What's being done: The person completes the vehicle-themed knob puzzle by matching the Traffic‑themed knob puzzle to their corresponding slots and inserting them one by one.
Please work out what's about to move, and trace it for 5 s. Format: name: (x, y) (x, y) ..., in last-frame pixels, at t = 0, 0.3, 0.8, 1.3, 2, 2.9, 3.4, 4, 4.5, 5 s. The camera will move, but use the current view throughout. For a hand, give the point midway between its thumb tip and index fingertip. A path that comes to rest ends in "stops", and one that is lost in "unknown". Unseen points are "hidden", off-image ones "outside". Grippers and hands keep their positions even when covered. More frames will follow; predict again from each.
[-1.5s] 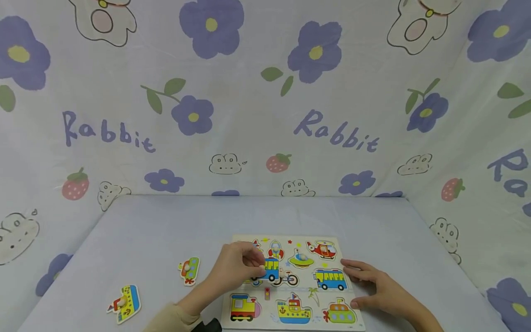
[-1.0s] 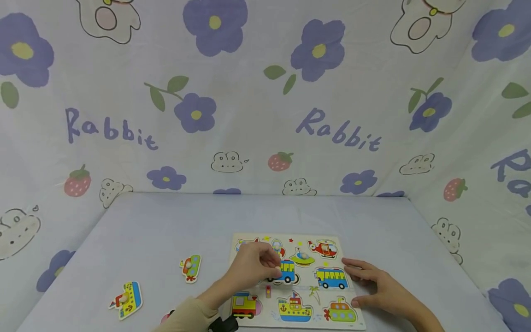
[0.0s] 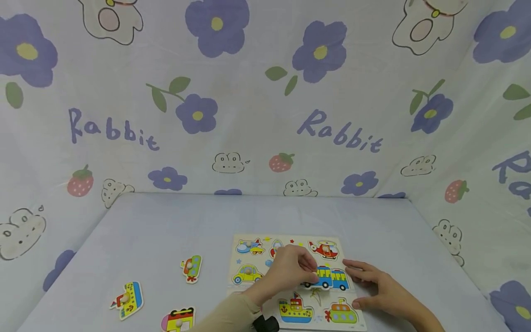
blue bus puzzle piece: (318, 278) (324, 278) (330, 280) stops
left hand: (317, 264) (322, 265) (328, 266) (333, 266) (333, 266) (333, 265) (333, 265) (333, 265) (330, 264) (264, 246)

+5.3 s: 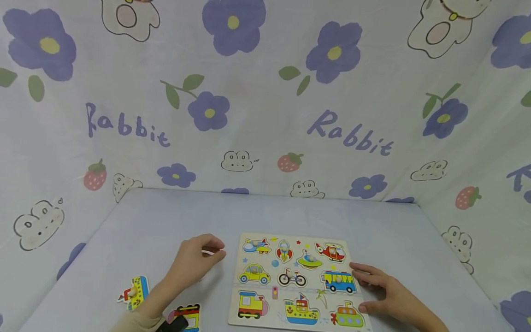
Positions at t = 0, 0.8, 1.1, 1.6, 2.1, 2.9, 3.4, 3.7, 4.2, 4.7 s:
red and yellow train puzzle piece: (185, 318) (185, 318) (186, 317) (187, 317) (190, 315) (196, 315) (212, 299) (227, 296) (237, 302) (240, 302)
left hand: (233, 243) (194, 293) (200, 297) (201, 302) (202, 301) (210, 294) (228, 280) (241, 278) (249, 284) (250, 287)

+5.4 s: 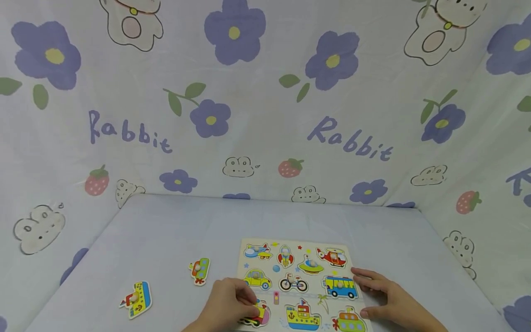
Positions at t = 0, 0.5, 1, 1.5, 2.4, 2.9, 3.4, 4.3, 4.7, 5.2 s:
left hand: (263, 295) (264, 296) (264, 296) (262, 293) (262, 294) (261, 293) (261, 292) (149, 269) (156, 279) (158, 280)

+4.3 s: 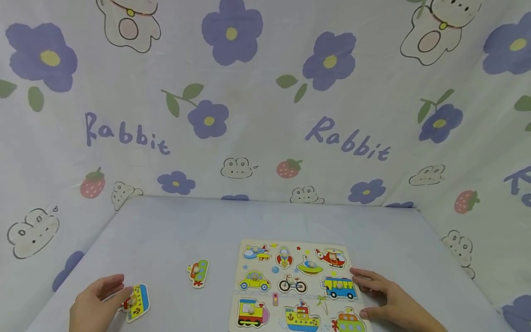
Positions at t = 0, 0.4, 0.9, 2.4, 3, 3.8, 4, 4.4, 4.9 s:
yellow and blue ship puzzle piece: (135, 302) (136, 302) (136, 302) (137, 295) (176, 278) (245, 284) (255, 281) (268, 283) (274, 297)
left hand: (147, 272) (154, 281) (156, 283) (153, 277) (190, 259) (250, 264) (260, 263) (274, 267) (280, 279)

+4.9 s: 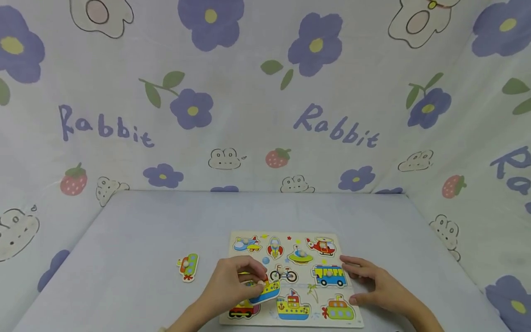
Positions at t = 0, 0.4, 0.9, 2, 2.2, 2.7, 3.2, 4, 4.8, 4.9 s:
yellow and blue ship puzzle piece: (263, 290) (267, 295) (281, 306) (295, 309) stops
left hand: (270, 271) (273, 276) (285, 286) (299, 288) (299, 289) (298, 289) (299, 289) (299, 289) (220, 243) (206, 244)

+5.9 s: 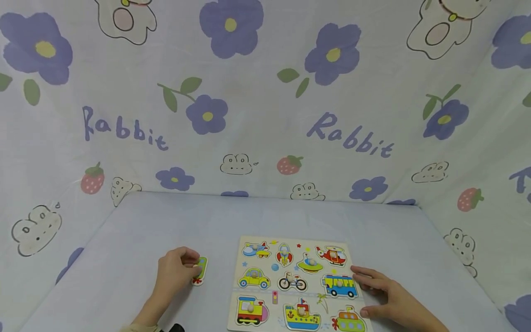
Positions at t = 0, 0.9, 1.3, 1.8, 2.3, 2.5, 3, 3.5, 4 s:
green submarine puzzle piece: (199, 270) (201, 272) (203, 269) (217, 273) (237, 278) (250, 279) (294, 292) (326, 310) (338, 321)
left hand: (211, 255) (211, 252) (213, 251) (227, 253) (245, 259) (257, 261) (299, 271) (329, 287) (339, 295)

